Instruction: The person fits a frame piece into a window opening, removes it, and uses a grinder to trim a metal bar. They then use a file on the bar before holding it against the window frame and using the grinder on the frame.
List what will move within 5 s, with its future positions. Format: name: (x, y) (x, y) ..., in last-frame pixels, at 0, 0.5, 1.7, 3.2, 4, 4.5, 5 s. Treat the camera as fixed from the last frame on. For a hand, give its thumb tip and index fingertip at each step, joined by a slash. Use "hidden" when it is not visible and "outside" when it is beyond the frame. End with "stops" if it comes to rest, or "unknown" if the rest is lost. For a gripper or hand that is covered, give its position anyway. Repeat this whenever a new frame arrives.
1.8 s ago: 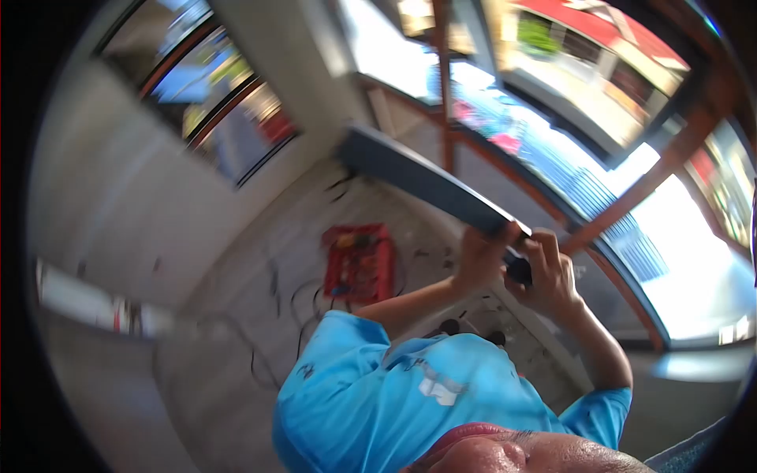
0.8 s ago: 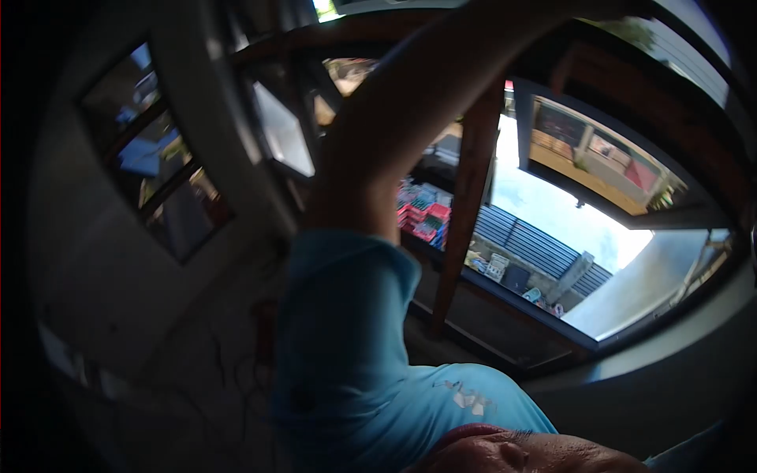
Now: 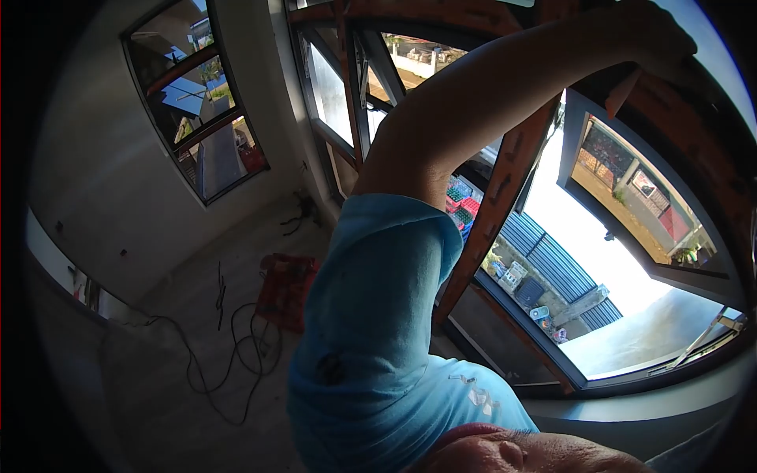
dark metal bar: (707, 85) (749, 156) (742, 152) hidden hidden (736, 152) (737, 154)
left hand: (710, 96)/(675, 49) (701, 93)/(675, 61) (734, 202)/(727, 125) (736, 188)/(736, 135) (733, 207)/(726, 139) (703, 200)/(718, 119) (701, 198)/(721, 120)

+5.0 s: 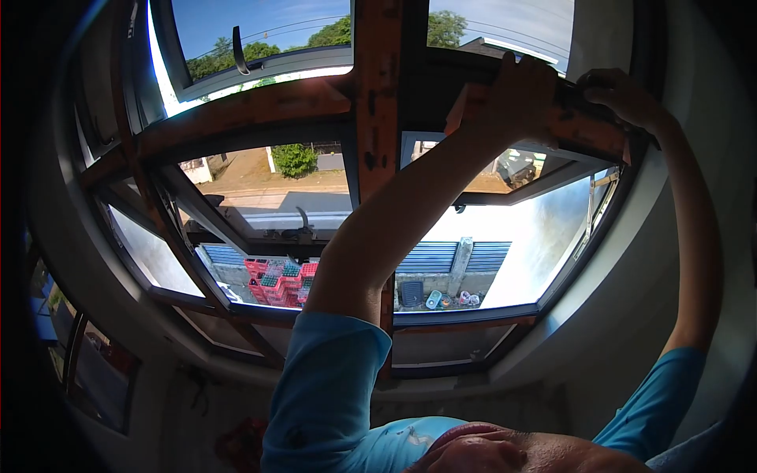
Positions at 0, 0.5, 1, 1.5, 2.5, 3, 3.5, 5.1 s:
dark metal bar: (565, 93) (568, 94) (587, 98) (601, 104) (611, 108) (611, 112) (602, 103) (579, 95)
left hand: (549, 141)/(543, 79) (548, 140)/(543, 75) (557, 143)/(552, 87) (557, 136)/(566, 86) (545, 134)/(561, 77) (550, 135)/(566, 77) (549, 136)/(569, 78) (543, 131)/(561, 78)
right hand: (588, 94)/(581, 85) (587, 91)/(584, 89) (618, 90)/(617, 91) (628, 97)/(625, 104) (646, 107)/(643, 116) (650, 109)/(649, 122) (637, 103)/(642, 121) outside

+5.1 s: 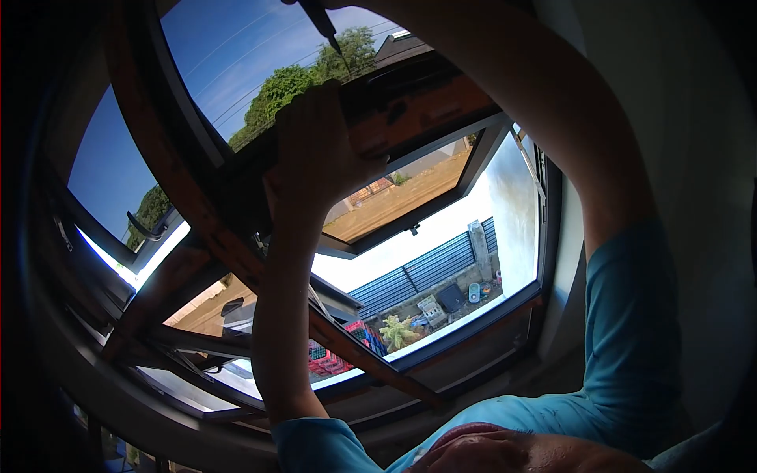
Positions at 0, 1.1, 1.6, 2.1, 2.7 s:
dark metal bar: (384, 80) (371, 84) stops
black utility knife: (319, 21) (317, 42) (315, 44) (313, 44) (324, 39)
left hand: (376, 150)/(342, 86) (374, 151)/(339, 72) stops
right hand: outside (261, 0)/outside (280, 18)/(268, 5) (268, 26)/(259, 9) outside

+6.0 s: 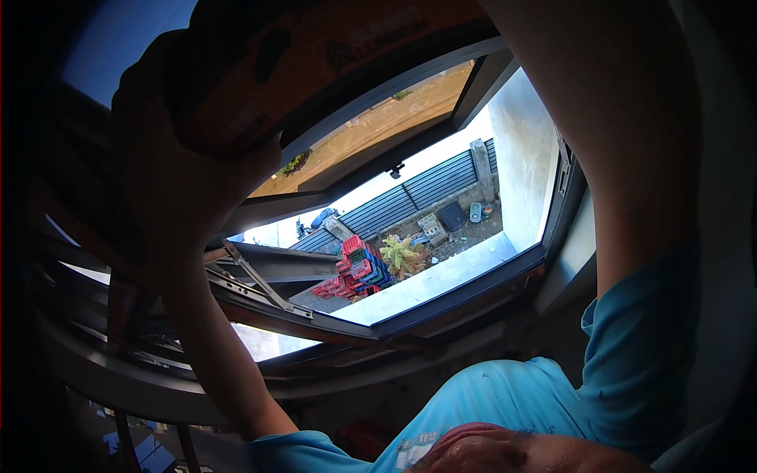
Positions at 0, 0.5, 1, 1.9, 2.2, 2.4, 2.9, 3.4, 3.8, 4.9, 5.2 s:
dark metal bar: hidden hidden hidden hidden hidden (311, 469) outside outside outside (298, 472) outside
black utility knife: hidden hidden hidden (606, 255) (515, 330) (481, 357) (424, 393) (393, 377) (389, 366) (354, 414) (341, 431)
yellow and black angle grinder: hidden hidden hidden hidden hidden hidden (329, 454) (329, 454) (329, 454) (304, 461) (281, 472)

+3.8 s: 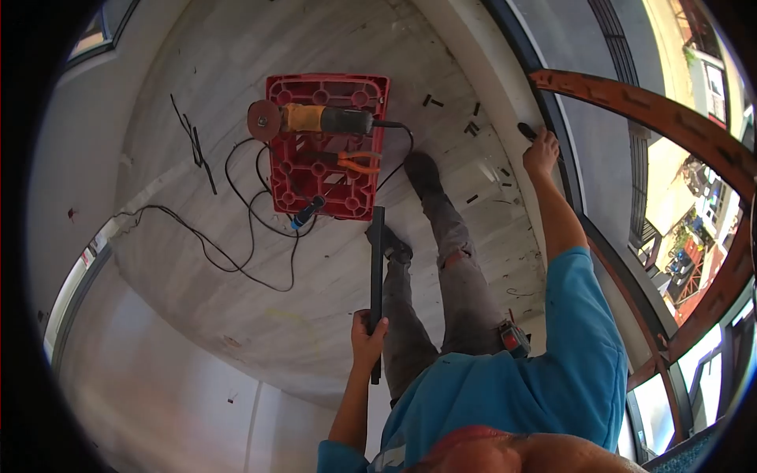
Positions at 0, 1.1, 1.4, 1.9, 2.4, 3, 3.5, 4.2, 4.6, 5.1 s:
dark metal bar: (377, 290) (452, 453) outside outside outside outside (549, 464) (506, 459) (578, 460) (603, 422)
black utility knife: (529, 132) (533, 207) (531, 250) stops
yellow and black angle grinder: (313, 118) (448, 385) outside outside (541, 465) (523, 469) outside (520, 469) (536, 470) (558, 458)
left hand: (385, 318)/(374, 314) (429, 453)/(398, 434) outside outside outside outside (537, 466)/(553, 462) (506, 467)/(513, 449) (568, 468)/(574, 458) (595, 420)/(608, 417)
right hand: (531, 146)/(537, 126) (437, 397)/(439, 368) outside outside (533, 471)/(546, 456) (526, 472)/(538, 461) outside/(531, 466) outside/(532, 461) outside/(548, 461) (557, 460)/(578, 446)

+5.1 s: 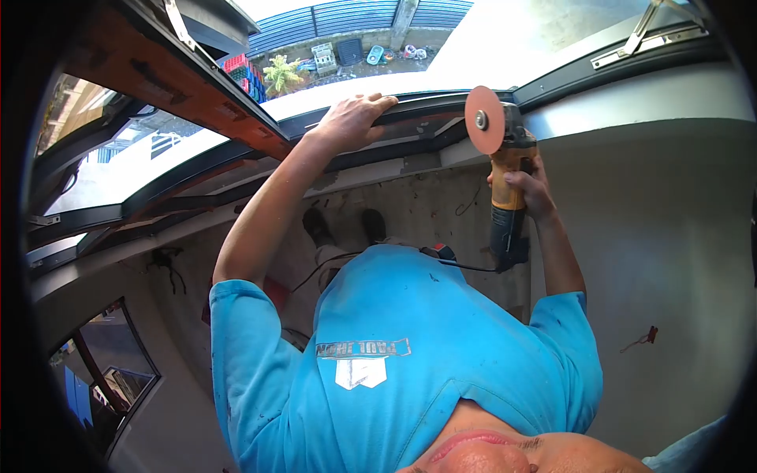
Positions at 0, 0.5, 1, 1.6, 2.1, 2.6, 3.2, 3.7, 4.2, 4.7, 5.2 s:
yellow and black angle grinder: (509, 175) (492, 165) (503, 160) (490, 159) (499, 163) (472, 160) stops
left hand: (379, 129)/(393, 102) (381, 127)/(383, 111) (388, 126)/(384, 114) (350, 122)/(364, 104) (387, 121)/(365, 109) stops
right hand: (508, 177)/(511, 131) (495, 155)/(479, 143) (513, 144)/(497, 135) (495, 147)/(481, 130) (505, 150)/(492, 133) (467, 150)/(464, 126) (469, 149)/(467, 122) (468, 148)/(467, 121) stops

